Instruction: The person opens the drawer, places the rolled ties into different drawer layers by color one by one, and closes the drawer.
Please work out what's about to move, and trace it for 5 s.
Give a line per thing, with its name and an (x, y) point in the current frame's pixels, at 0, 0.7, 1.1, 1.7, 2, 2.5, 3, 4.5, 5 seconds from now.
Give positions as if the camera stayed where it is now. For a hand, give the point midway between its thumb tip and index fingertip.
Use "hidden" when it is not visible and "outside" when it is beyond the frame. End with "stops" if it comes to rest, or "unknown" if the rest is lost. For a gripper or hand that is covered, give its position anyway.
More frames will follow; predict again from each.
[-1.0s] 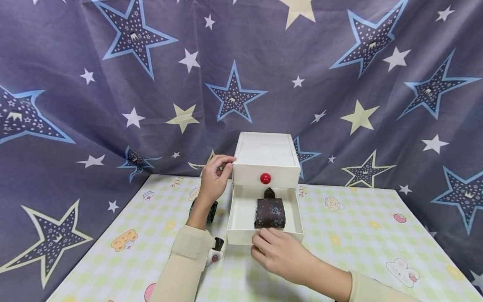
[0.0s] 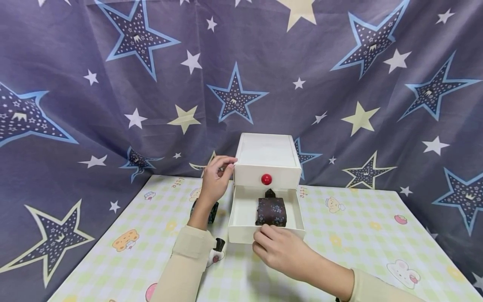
white plastic drawer with red knob: (266, 224) (267, 223) (266, 222) (267, 221) (267, 220) (267, 218) (266, 217) (266, 213) (266, 212)
right hand: (253, 243) (254, 240) (253, 238) (255, 235) (255, 235) (256, 233) (255, 232) (254, 225) (254, 223)

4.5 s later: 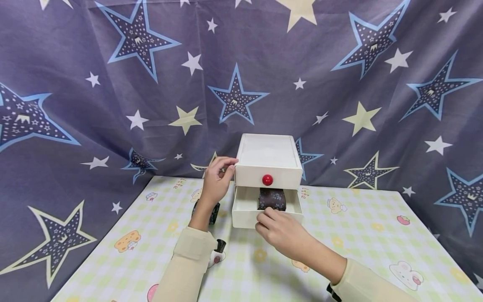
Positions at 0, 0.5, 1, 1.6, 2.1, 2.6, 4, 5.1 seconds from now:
white plastic drawer with red knob: (267, 213) (267, 212) (267, 210) (266, 209) (266, 208) (266, 206) (267, 203) (266, 200)
right hand: (255, 226) (255, 224) (255, 222) (255, 219) (255, 217) (255, 215) (255, 211) (255, 207)

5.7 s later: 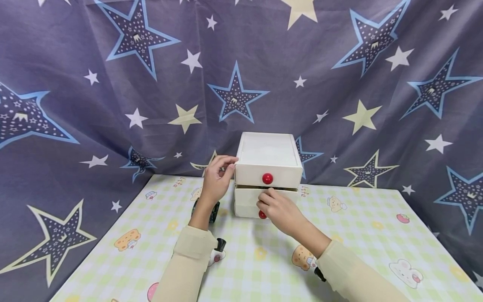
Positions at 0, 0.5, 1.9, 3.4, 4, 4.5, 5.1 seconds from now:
right hand: (256, 204) (256, 203) (257, 201) (289, 164) stops

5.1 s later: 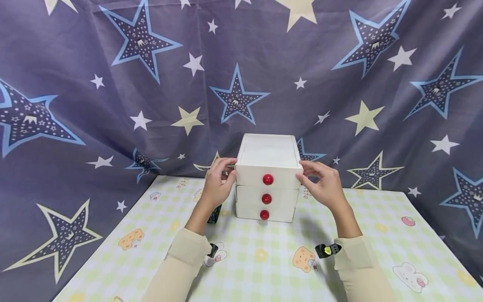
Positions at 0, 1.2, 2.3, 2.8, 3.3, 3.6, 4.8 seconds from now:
left hand: (231, 165) (241, 218) (263, 222) (263, 221) (263, 219) (263, 219) (264, 225)

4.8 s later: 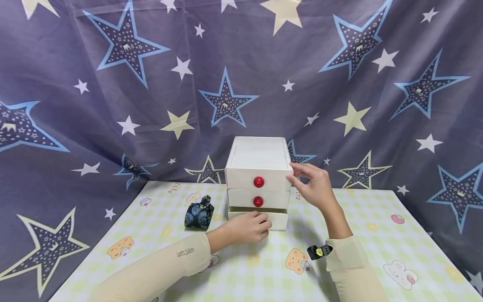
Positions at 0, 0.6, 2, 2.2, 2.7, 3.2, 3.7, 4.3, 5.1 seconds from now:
white plastic drawer with red knob: (258, 219) (257, 222) (257, 227) (257, 227) (258, 228) (257, 229) (258, 230) (258, 231) (257, 234)
left hand: (256, 228) (256, 232) (256, 240) (256, 241) (256, 243) (256, 244) (256, 246) (256, 250) (256, 257)

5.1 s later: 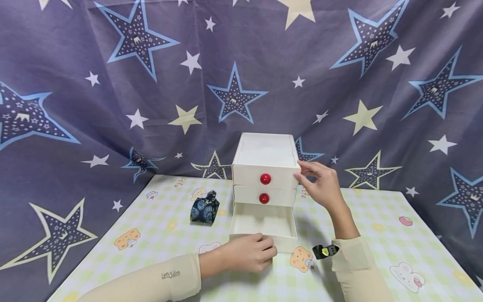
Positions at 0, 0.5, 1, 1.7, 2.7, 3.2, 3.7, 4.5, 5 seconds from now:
left hand: (262, 254) (262, 258) (261, 261) (260, 264) (262, 267) (262, 268) (263, 264) (230, 228) (213, 216)

